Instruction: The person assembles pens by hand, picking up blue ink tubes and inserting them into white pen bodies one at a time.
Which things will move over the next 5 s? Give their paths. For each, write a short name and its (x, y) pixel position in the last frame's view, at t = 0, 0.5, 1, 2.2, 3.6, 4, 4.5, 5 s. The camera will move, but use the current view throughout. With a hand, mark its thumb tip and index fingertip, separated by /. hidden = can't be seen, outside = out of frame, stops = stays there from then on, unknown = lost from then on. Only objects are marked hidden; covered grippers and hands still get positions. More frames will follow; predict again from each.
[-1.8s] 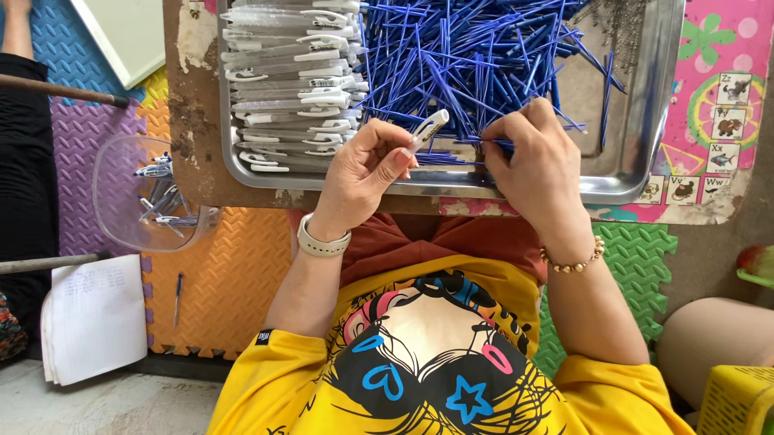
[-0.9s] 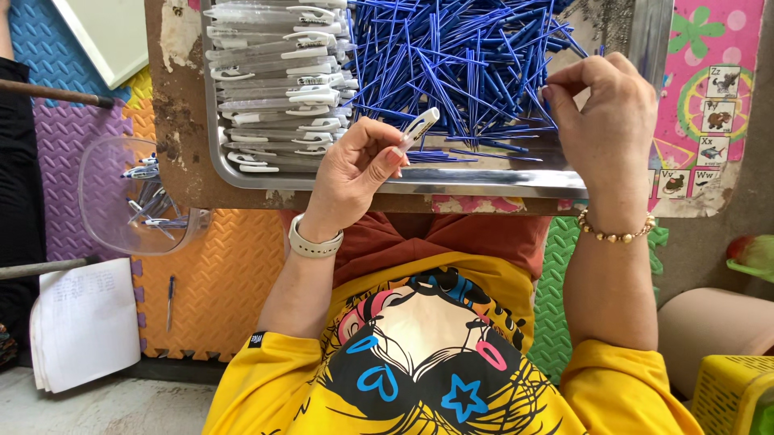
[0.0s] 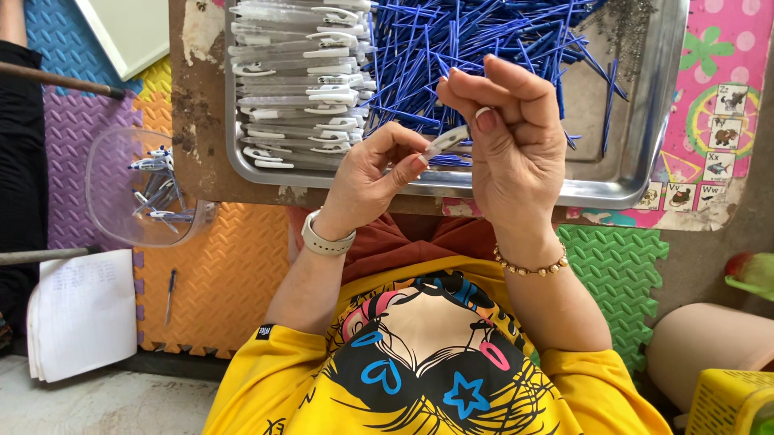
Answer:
thin blue ink tube: hidden hidden (472, 147) (546, 113) hidden hidden hidden hidden
dark blue pen plunger: hidden hidden hidden hidden (525, 113) (505, 115) (485, 128) hidden
right hand: (485, 113)/(493, 67) (467, 143)/(517, 69) (479, 151)/(485, 138) (585, 102)/(628, 99) (525, 117)/(555, 88) (503, 120)/(531, 96) (489, 130)/(486, 120) (487, 134)/(484, 122)

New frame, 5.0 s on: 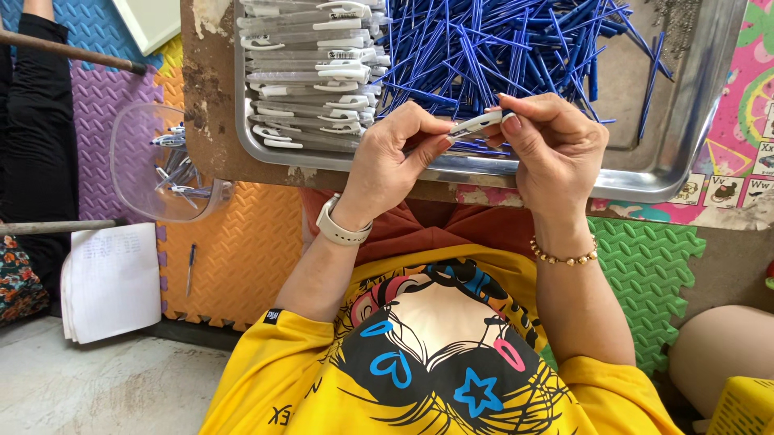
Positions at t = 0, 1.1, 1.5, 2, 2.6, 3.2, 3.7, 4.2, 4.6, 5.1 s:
white pen body: (466, 127) (468, 129) (139, 148) hidden hidden hidden hidden hidden hidden hidden
white pen body: hidden hidden hidden hidden (355, 140) (433, 127) stops
left hand: (450, 139)/(454, 127) (446, 142)/(458, 123) (147, 168)/(137, 154) (275, 131)/(277, 131) (372, 142)/(371, 132) (439, 137)/(444, 107) (430, 133)/(445, 110) (432, 132)/(452, 110) (429, 135)/(446, 108) (436, 137)/(449, 106)
right hand: (507, 117)/(506, 104) (527, 110)/(511, 104) (527, 102)/(515, 104) (518, 108)/(508, 108) (515, 107)/(505, 106) (644, 11)/(667, 16) (660, 26)/outside (480, 112)/(495, 105) (478, 113)/(491, 110) (464, 121)/(465, 107)

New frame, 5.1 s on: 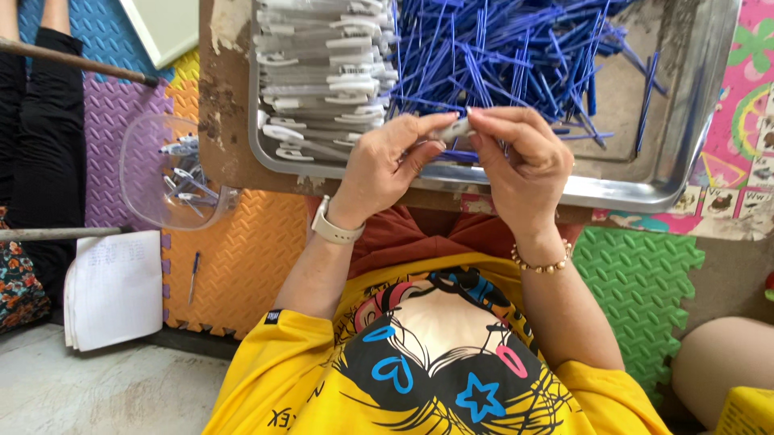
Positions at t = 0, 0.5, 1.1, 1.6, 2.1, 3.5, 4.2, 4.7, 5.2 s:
white pen body: (445, 133) (409, 112) (436, 125) (443, 133) (440, 129) (443, 129) (450, 134) (450, 134) (467, 127)
thin blue ink tube: hidden (462, 154) (543, 132) (537, 114) hidden hidden hidden hidden hidden
dark blue pen plunger: hidden hidden hidden hidden hidden (502, 115) (506, 119) (485, 125) (499, 115)
left hand: (444, 145)/(458, 115) (412, 130)/(420, 96) (434, 139)/(446, 111) (438, 145)/(453, 122) (438, 143)/(453, 115) (438, 141)/(453, 114) (443, 146)/(459, 122) (443, 142)/(463, 119) (448, 144)/(461, 109)
right hand: (471, 130)/(472, 116) (468, 158)/(472, 149) (604, 115)/(617, 100) (616, 101)/(631, 86) (474, 136)/(472, 118) (527, 108)/(534, 100) (529, 107)/(535, 99) (498, 119)/(498, 114) (504, 109)/(501, 108)

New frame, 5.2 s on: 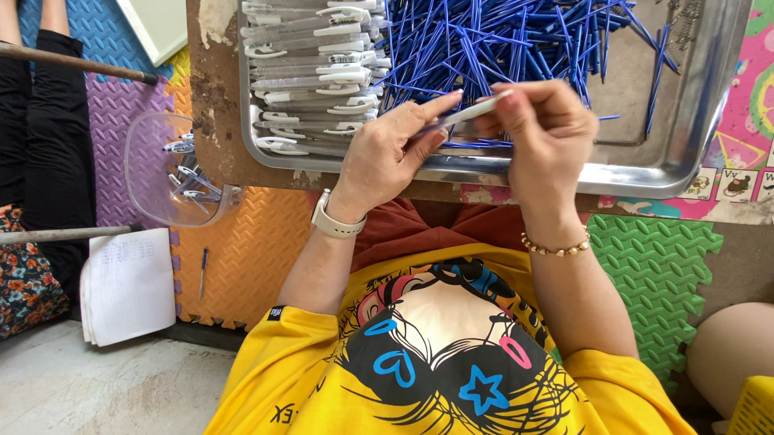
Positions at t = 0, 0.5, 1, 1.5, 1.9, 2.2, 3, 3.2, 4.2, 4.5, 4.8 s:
white pen body: (464, 115) (464, 110) (469, 109) (471, 117) (233, 148) (97, 167) hidden hidden hidden hidden hidden
white pen body: hidden hidden hidden hidden hidden hidden (327, 133) (324, 126) (469, 118) (464, 113) (461, 113)
dark blue pen plunger: (498, 102) (514, 89) (514, 96) (514, 102) (233, 127) (77, 142) hidden hidden hidden hidden hidden
left hand: (444, 134)/(458, 96) (435, 129)/(456, 102) (437, 130)/(456, 103) (437, 132)/(455, 105) (310, 159)/(328, 152) (121, 192)/(106, 179) (322, 148)/(312, 140) (324, 144)/(328, 132) (444, 131)/(455, 107) stops
right hand: (503, 95)/(500, 94) (520, 89)/(514, 79) (519, 88)/(516, 84) (459, 113)/(489, 77) (531, 125)/(526, 75) (506, 100)/(511, 76) (497, 98)/(494, 96) (497, 97)/(494, 94) (515, 107)/(498, 102) (704, 43)/(707, 40) (692, 45)/(698, 42)

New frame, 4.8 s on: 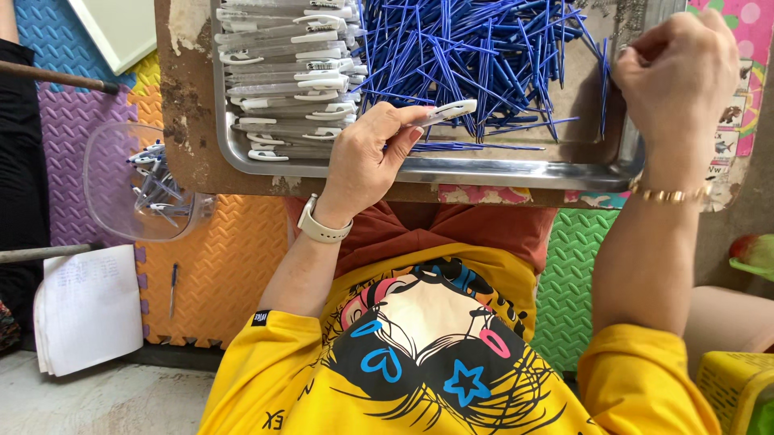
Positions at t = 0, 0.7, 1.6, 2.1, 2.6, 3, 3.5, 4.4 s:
white pen body: (435, 116) (440, 115) (436, 119) (389, 94) (398, 100) (407, 102) (412, 105) (420, 109)
left hand: (418, 128)/(430, 111) (417, 129)/(429, 112) (415, 134)/(430, 115) (381, 124)/(384, 100) (386, 126)/(395, 102) (395, 123)/(406, 101) (399, 124)/(410, 105) (406, 126)/(416, 105)
right hand: (633, 54)/(637, 50) (493, 107)/(504, 99) (477, 115)/(482, 104) (495, 105)/(490, 90) (425, 105)/(436, 95) (556, 93)/(569, 91) (492, 90)/(500, 88) (522, 67)/(541, 68)

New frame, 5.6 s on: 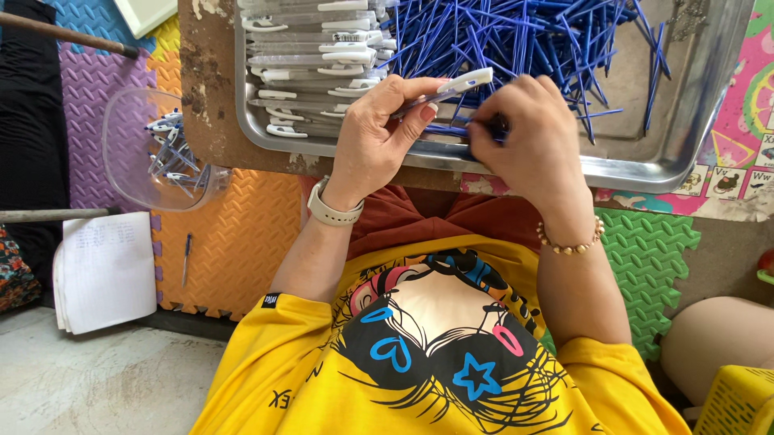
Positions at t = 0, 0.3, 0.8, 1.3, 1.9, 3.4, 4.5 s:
white pen body: (447, 91) (453, 94) (459, 99) (465, 102) (467, 101) (127, 137) hidden
white pen body: hidden hidden hidden hidden (316, 131) (316, 131) (335, 108)
dark blue pen plunger: (496, 124) (529, 84) (535, 88) (543, 81) hidden hidden hidden
left hand: (432, 107)/(445, 86) (437, 110)/(450, 87) (441, 114)/(454, 93) (443, 114)/(459, 96) (447, 114)/(459, 94) (135, 160)/(118, 142) (348, 113)/(340, 96)
right hand: (476, 125)/(483, 121) (541, 79)/(543, 74) (545, 77)/(543, 78) (561, 79)/(573, 68) (515, 88)/(518, 90) (524, 79)/(509, 86) (505, 86)/(496, 93)

